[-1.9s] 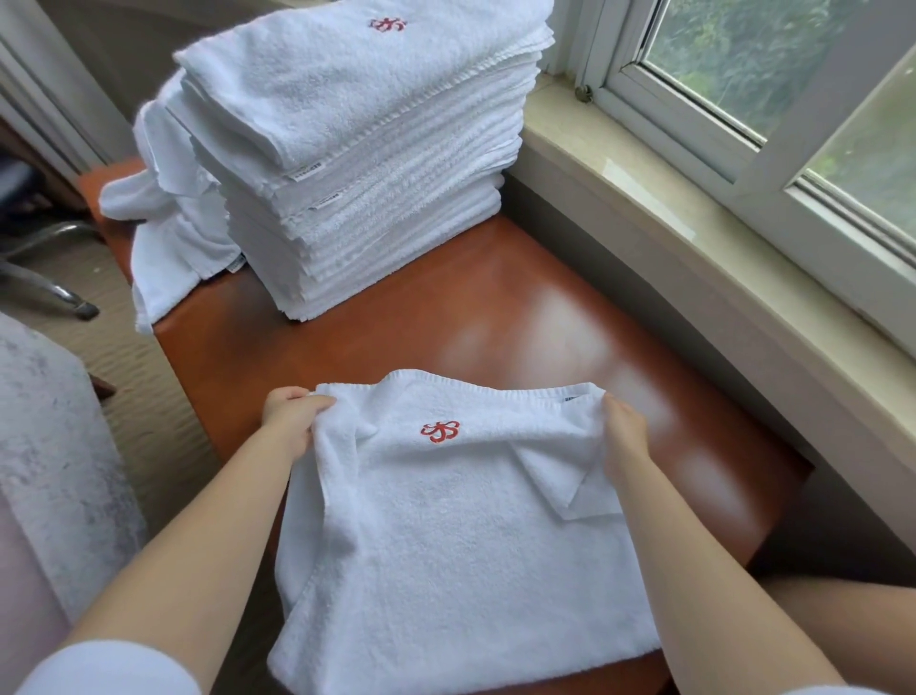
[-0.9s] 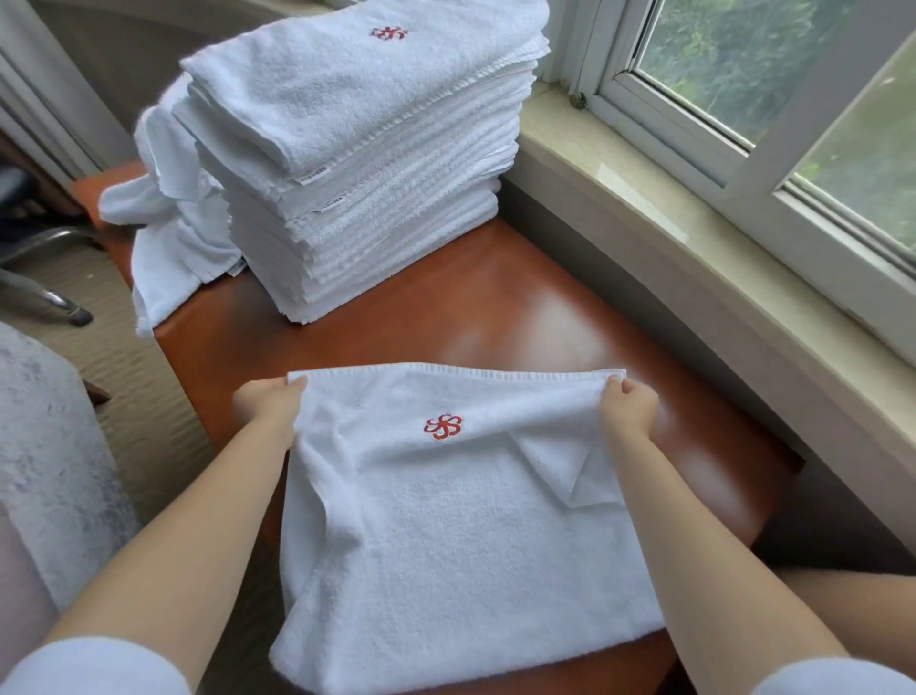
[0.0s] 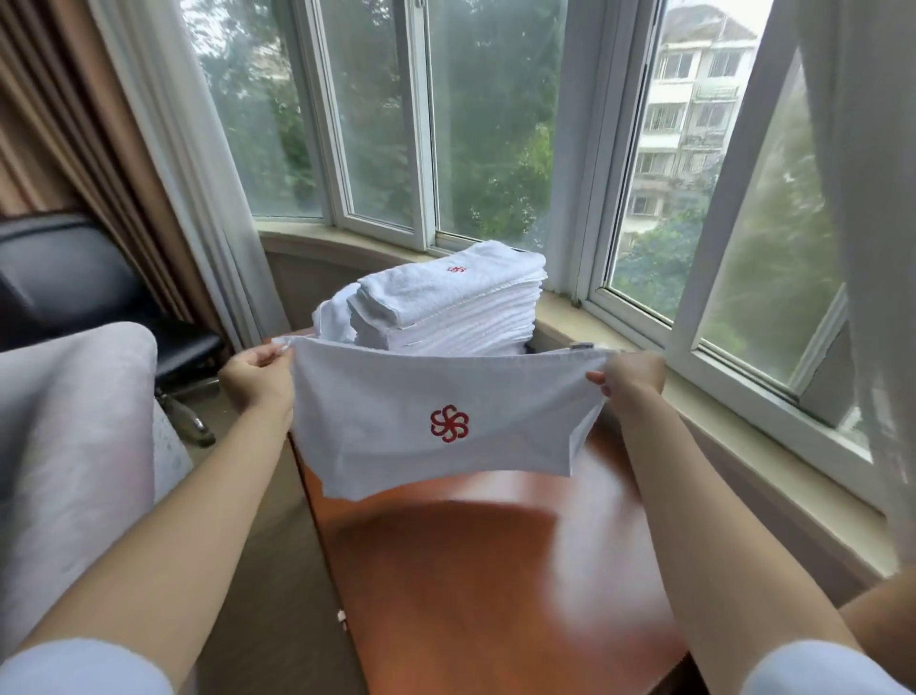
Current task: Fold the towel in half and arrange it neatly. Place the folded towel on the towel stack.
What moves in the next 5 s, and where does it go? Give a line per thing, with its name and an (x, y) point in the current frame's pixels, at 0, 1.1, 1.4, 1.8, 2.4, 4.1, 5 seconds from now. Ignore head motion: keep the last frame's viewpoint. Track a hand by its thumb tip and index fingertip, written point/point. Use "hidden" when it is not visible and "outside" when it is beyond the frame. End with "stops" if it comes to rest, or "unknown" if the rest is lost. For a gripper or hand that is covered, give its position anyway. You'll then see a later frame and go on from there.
white towel with red flower logo: (449, 416) (443, 419) (454, 523) (451, 498) (441, 514) (299, 319) (329, 332)
bunch of crumpled white towels: (335, 315) (335, 315) (335, 315) (335, 315) (335, 315) (335, 315) (379, 305)
left hand: (287, 344)/(280, 343) (286, 404)/(280, 397) (304, 510)/(304, 500) (343, 450)/(328, 443) (357, 497)/(353, 500) (301, 287)/(302, 291) (357, 300)/(362, 306)
right hand: (622, 356)/(613, 352) (600, 386)/(600, 370) (601, 501)/(599, 495) (562, 448)/(586, 435) (502, 485)/(513, 489) (323, 298)/(312, 292) (360, 303)/(361, 312)

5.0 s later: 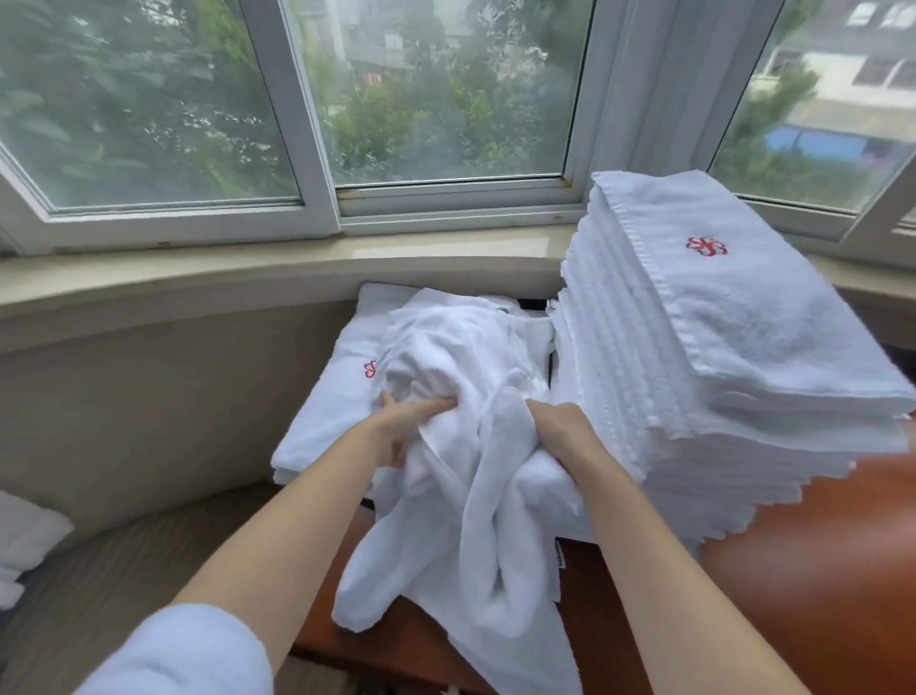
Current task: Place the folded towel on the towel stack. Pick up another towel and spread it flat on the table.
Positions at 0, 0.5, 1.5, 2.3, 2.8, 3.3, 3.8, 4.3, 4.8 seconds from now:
white towel with red flower logo: (508, 502) (408, 407) (445, 363) (476, 341) (478, 359) (485, 353) stops
white towel with blue flower logo: hidden hidden hidden hidden hidden hidden hidden (335, 430) (301, 412)
bunch of crumpled white towels: (444, 373) (405, 332) (381, 322) (381, 322) (381, 322) (381, 322) (381, 322) (395, 341) (387, 306)
left hand: (463, 398)/(392, 393) (377, 292)/(359, 293) (471, 346)/(492, 311) (498, 296)/(505, 296) (497, 325)/(505, 326) (531, 327)/(528, 304) (477, 298)/(498, 301) (358, 292)/(355, 281) (317, 182)/(322, 175)
right hand: (521, 403)/(529, 417) (512, 346)/(513, 361) (523, 350)/(526, 379) (507, 447)/(542, 440) (482, 457)/(506, 426) (505, 398)/(531, 397) (502, 371)/(505, 365) (392, 303)/(389, 306) (354, 279)/(429, 241)

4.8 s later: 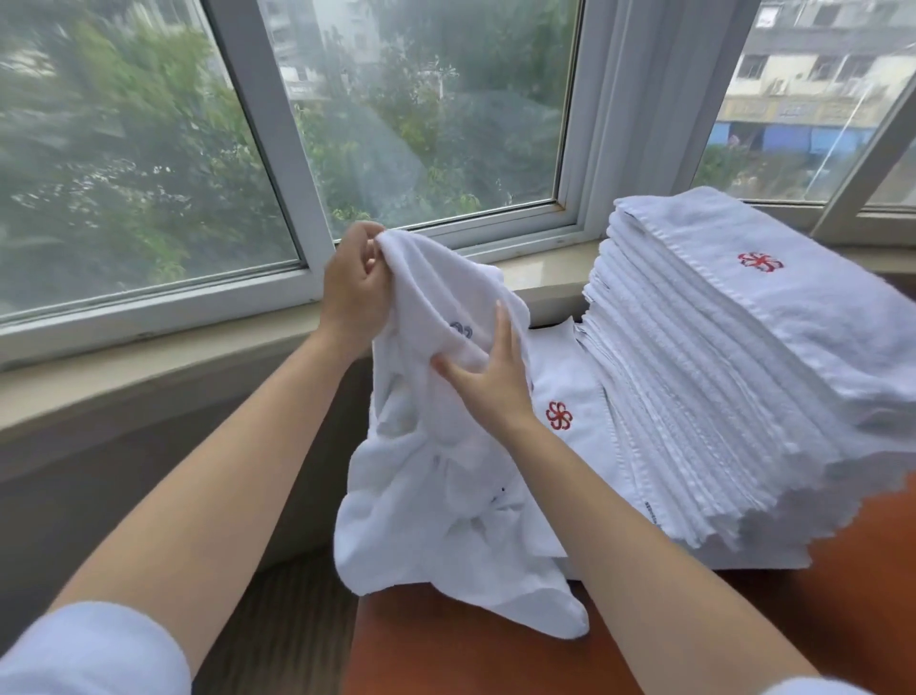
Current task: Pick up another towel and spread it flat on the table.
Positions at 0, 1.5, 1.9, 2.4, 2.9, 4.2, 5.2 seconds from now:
white towel with blue flower logo: (444, 523) (438, 479) (616, 542) outside outside outside outside
bunch of crumpled white towels: (437, 365) (507, 349) (687, 501) stops
left hand: (383, 257)/(393, 250) (415, 374)/(427, 372) (594, 498)/(600, 491) (803, 624)/(803, 624) outside outside outside
right hand: (435, 353)/(499, 298) (462, 342)/(438, 379) (624, 470)/(586, 486) (864, 609)/(847, 624) outside outside outside

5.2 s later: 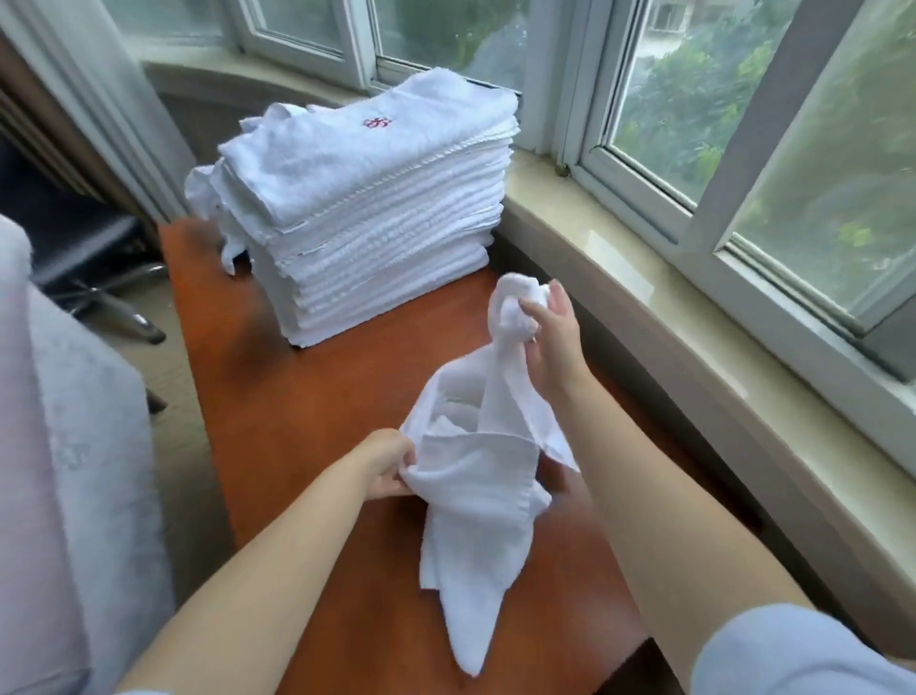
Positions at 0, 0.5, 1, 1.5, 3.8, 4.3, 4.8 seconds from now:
white towel with blue flower logo: (484, 459) (477, 417) (450, 511) (441, 585) (449, 599) (404, 398) (428, 543)
left hand: (404, 468)/(419, 449) (437, 450)/(402, 408) (345, 576)/(358, 571) (366, 508)/(379, 504) (302, 428)/(307, 418) (171, 405)/(189, 407) (275, 603)/(266, 597)
right hand: (512, 303)/(529, 290) (500, 485)/(518, 479) (594, 532)/(610, 530) (501, 510)/(542, 485) (572, 424)/(570, 420) (666, 377)/(659, 370) (606, 622)/(624, 613)

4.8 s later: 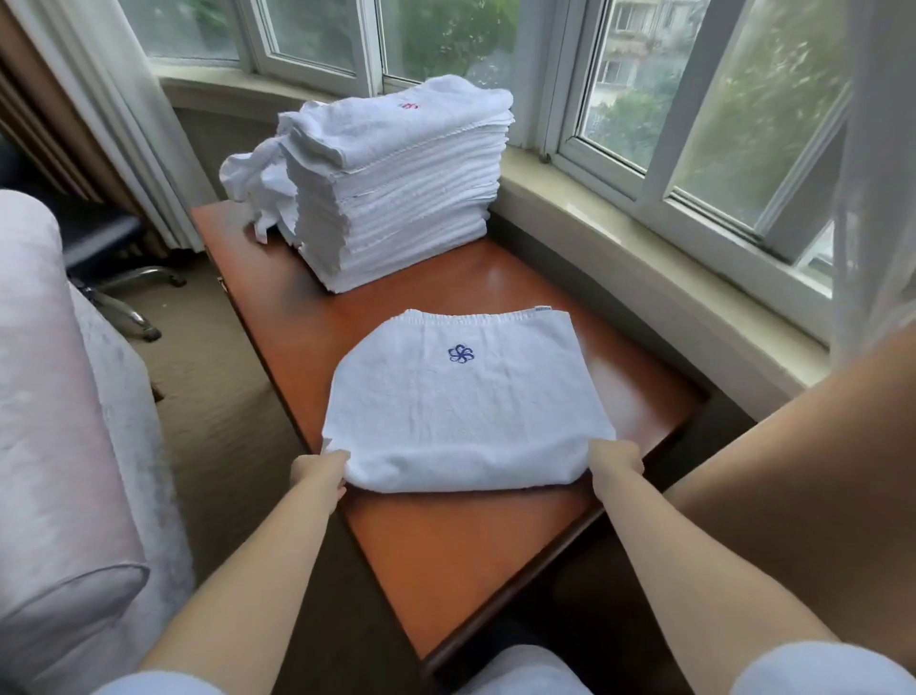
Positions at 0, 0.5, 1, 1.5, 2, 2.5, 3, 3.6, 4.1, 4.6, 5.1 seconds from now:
white towel with blue flower logo: (465, 404) (469, 410) (472, 406) (473, 407) (470, 394) (472, 396) (472, 387) (466, 385) (465, 394) (462, 397) (444, 324)
left hand: (345, 455)/(332, 460) (364, 403)/(333, 411) (373, 344)/(369, 357) (375, 324)/(367, 315) (381, 294)/(379, 297) (374, 311)/(370, 316) (427, 306)/(423, 318) (398, 294)/(399, 314) (376, 305)/(375, 310) (359, 296)/(352, 302) (304, 224)/(307, 235)
right hand: (603, 446)/(615, 448) (585, 432)/(601, 419) (563, 344)/(580, 341) (566, 327)/(566, 334) (569, 310)/(568, 314) (571, 315)/(578, 320) (534, 310)/(540, 306) (561, 308)/(553, 313) (563, 306)/(555, 315) (556, 310)/(554, 313) (587, 241)/(602, 242)

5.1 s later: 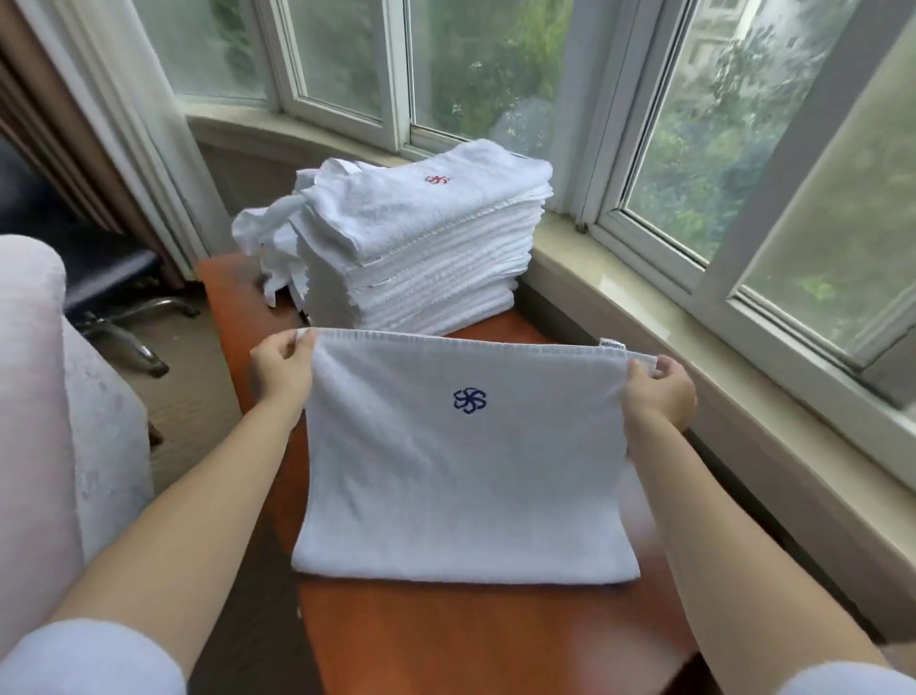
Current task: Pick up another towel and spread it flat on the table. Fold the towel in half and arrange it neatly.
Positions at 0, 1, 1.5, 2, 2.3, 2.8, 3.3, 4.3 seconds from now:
white towel with blue flower logo: (467, 459) (460, 376) (461, 593) (465, 521) (464, 517) (464, 522) (464, 541) (336, 548)
left hand: (308, 330)/(311, 343) (206, 268)/(212, 269) (252, 573)/(258, 563) (320, 462)/(318, 441) (371, 485)/(355, 446) (364, 558)/(345, 520) (319, 588)/(280, 569) (256, 499)/(269, 478)
right hand: (644, 361)/(660, 359) (695, 296)/(688, 279) (686, 560)/(671, 544) (621, 464)/(616, 456) (554, 486)/(569, 457) (563, 551)/(584, 521) (590, 580)/(623, 579) (396, 497)/(395, 488)

